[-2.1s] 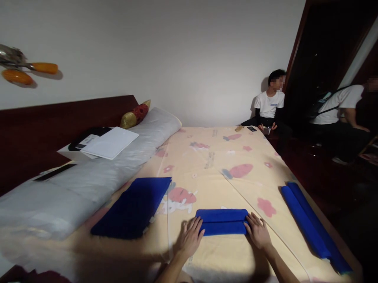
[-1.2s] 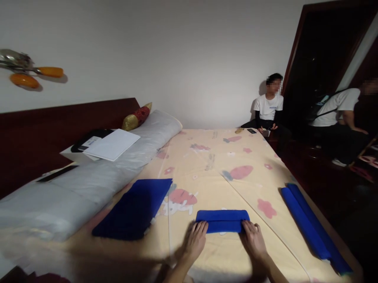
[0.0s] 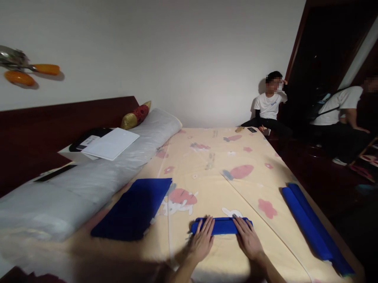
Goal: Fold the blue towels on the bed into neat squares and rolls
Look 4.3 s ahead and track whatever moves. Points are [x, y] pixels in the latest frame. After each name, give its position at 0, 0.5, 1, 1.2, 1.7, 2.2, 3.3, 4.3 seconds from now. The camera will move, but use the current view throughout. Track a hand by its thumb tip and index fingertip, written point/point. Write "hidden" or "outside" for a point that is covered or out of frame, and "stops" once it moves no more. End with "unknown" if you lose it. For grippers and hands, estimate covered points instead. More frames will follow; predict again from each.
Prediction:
blue towel: [223, 226] [223, 229] [222, 229] [222, 230] [222, 230] [223, 225] [255, 244] [312, 204]
left hand: [211, 236]/[216, 220] [201, 233]/[206, 224] [220, 239]/[222, 220] [222, 238]/[222, 220] [203, 239]/[207, 221] [195, 235]/[201, 222] [240, 268]/[239, 241] [223, 252]/[231, 243]
right hand: [239, 234]/[233, 220] [243, 231]/[235, 219] [226, 239]/[220, 222] [227, 240]/[220, 222] [240, 236]/[236, 219] [249, 230]/[242, 219] [259, 237]/[260, 231] [323, 212]/[326, 205]

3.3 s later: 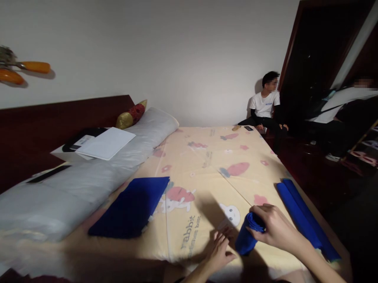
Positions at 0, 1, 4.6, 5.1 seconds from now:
blue towel: [249, 234] [304, 197] hidden hidden
left hand: [237, 260]/[235, 235] [220, 246]/[227, 236] unknown
right hand: [252, 227]/[253, 222] [314, 204]/[316, 198] unknown

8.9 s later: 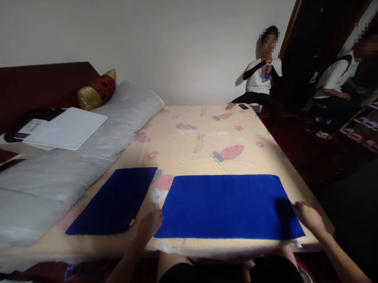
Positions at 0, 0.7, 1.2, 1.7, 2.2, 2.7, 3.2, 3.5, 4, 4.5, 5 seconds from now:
left hand: [165, 215]/[167, 217] [225, 210]/[227, 198] [172, 213]/[171, 203] [220, 204]/[221, 193] [193, 196]/[192, 186] [191, 184]/[190, 176] [189, 184]/[188, 176] [220, 198]/[222, 187] [195, 199]/[194, 188] [212, 216]/[213, 203] [193, 211]/[192, 200]
right hand: [290, 207]/[291, 214] [227, 213]/[223, 200] [279, 213]/[283, 203] [226, 204]/[224, 194] [256, 196]/[258, 186] [258, 188]/[260, 179] [264, 187]/[266, 179] [227, 197]/[227, 187] [256, 199]/[257, 190] [237, 214]/[238, 202] [259, 210]/[262, 199]

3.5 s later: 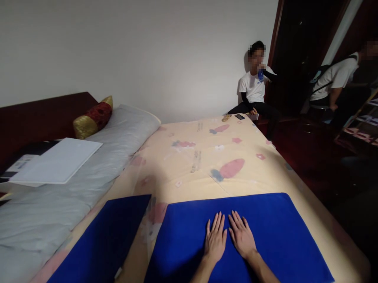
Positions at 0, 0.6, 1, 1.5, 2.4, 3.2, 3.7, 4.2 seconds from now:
left hand: [222, 228]/[223, 214] [193, 233]/[192, 219] [214, 254]/[214, 236] [191, 251]/[190, 234] [170, 257]/[168, 241] [183, 237]/[184, 223] [224, 213]/[225, 200] [179, 211]/[173, 202]
right hand: [231, 227]/[229, 213] [265, 227]/[265, 213] [245, 249]/[244, 231] [270, 243]/[272, 226] [302, 243]/[305, 229] [278, 230]/[277, 215] [227, 214]/[224, 203] [280, 208]/[281, 196]

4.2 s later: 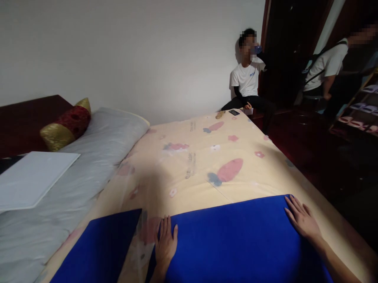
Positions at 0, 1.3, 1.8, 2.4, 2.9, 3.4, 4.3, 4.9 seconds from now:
blue towel: [235, 245] [240, 246] [239, 246] outside outside hidden [200, 233] [225, 246]
left hand: [175, 226]/[168, 216] [224, 205]/[228, 203] [227, 205]/[226, 207] [146, 240]/[146, 233] outside unknown

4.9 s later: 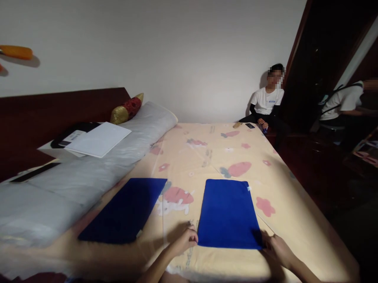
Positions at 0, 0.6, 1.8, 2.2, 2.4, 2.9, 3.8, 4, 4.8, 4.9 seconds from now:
blue towel: [229, 212] [230, 216] [230, 218] [229, 218] [229, 217] [229, 217] [228, 212] [229, 213] [230, 220] [230, 220]
left hand: [199, 241]/[197, 242] [218, 220]/[223, 210] [227, 226]/[229, 213] [208, 220]/[208, 208] [224, 215]/[226, 203] [211, 208]/[212, 199] [212, 187]/[211, 179] [224, 206]/[226, 195] [199, 256]/[204, 247] [198, 254]/[202, 249]
right hand: [266, 246]/[263, 247] [239, 226]/[234, 217] [229, 227]/[227, 215] [248, 223]/[248, 212] [231, 216]/[229, 206] [242, 211]/[243, 201] [244, 192]/[245, 183] [234, 206]/[232, 196] [259, 268]/[251, 254] [261, 259]/[255, 257]

